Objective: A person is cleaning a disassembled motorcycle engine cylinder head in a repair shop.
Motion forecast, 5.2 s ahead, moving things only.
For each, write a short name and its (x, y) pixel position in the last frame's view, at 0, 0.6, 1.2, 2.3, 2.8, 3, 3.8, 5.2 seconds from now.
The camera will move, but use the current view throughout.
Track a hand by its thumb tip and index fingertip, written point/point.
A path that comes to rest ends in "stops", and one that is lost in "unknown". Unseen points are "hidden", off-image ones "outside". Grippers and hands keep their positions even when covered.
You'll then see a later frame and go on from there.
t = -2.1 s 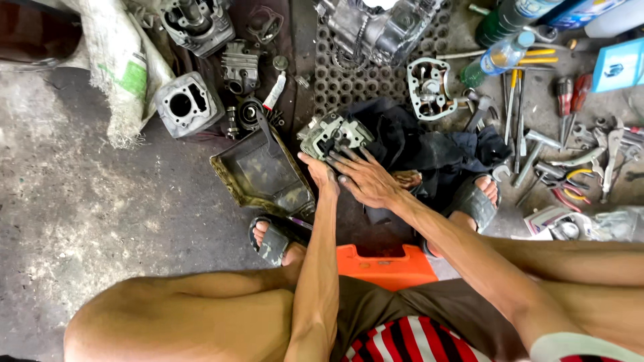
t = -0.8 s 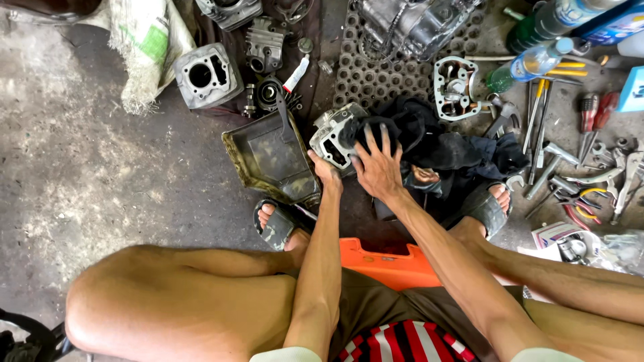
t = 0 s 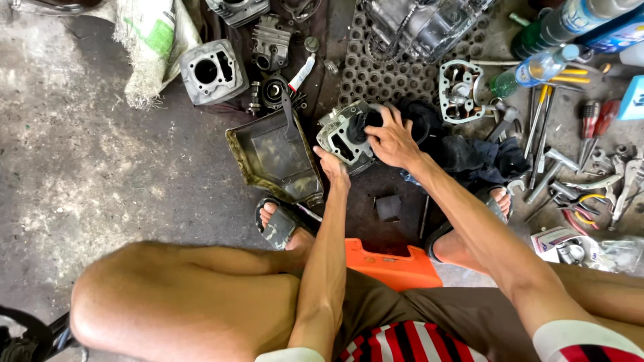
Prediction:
black cleaning rag: (441, 149) (439, 141) (436, 141) (432, 135) (439, 138) (443, 138) stops
left hand: (315, 148)/(331, 159) (316, 147)/(332, 156) (317, 147)/(335, 156) (321, 141)/(341, 149) (321, 143)/(339, 152) (323, 141)/(342, 149) (323, 146)/(341, 152) (323, 147)/(337, 154)
right hand: (372, 138)/(368, 139) (365, 139)/(360, 132) (371, 134)/(369, 131) (379, 135)/(370, 129) (365, 124)/(371, 119) (373, 119)/(380, 118) (369, 129)/(391, 111) (362, 118)/(381, 113)

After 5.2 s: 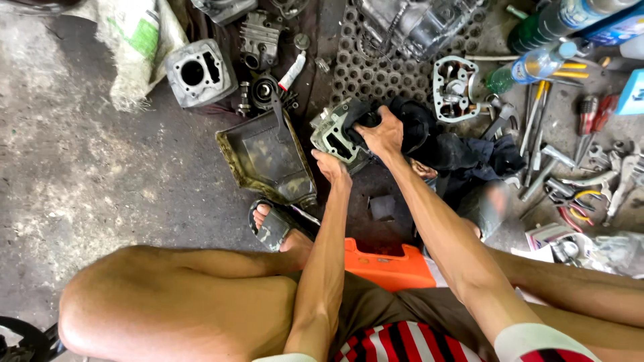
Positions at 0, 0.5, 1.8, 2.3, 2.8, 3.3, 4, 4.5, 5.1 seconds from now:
grey metal cylinder head: (342, 134) (346, 136) (333, 141) (334, 139) (337, 135) (335, 144) stops
black cleaning rag: (435, 146) (451, 154) (424, 145) (423, 148) (429, 154) (445, 167) (428, 175) (421, 173) (429, 171)
left hand: (313, 154)/(328, 160) (312, 156)/(323, 163) (305, 160)/(314, 167) (307, 158)/(316, 163) (305, 156)/(317, 161) (332, 153)/(318, 157) (429, 161)/(432, 144) (402, 146)/(406, 147) (425, 186)/(429, 168)
right hand: (351, 124)/(371, 118) (428, 137)/(435, 134) (347, 123)/(362, 128) (361, 130)/(365, 120) (379, 153)/(384, 134) (430, 153)/(422, 148) (442, 183)/(440, 161) (424, 184)/(423, 166) (427, 153)/(427, 159)

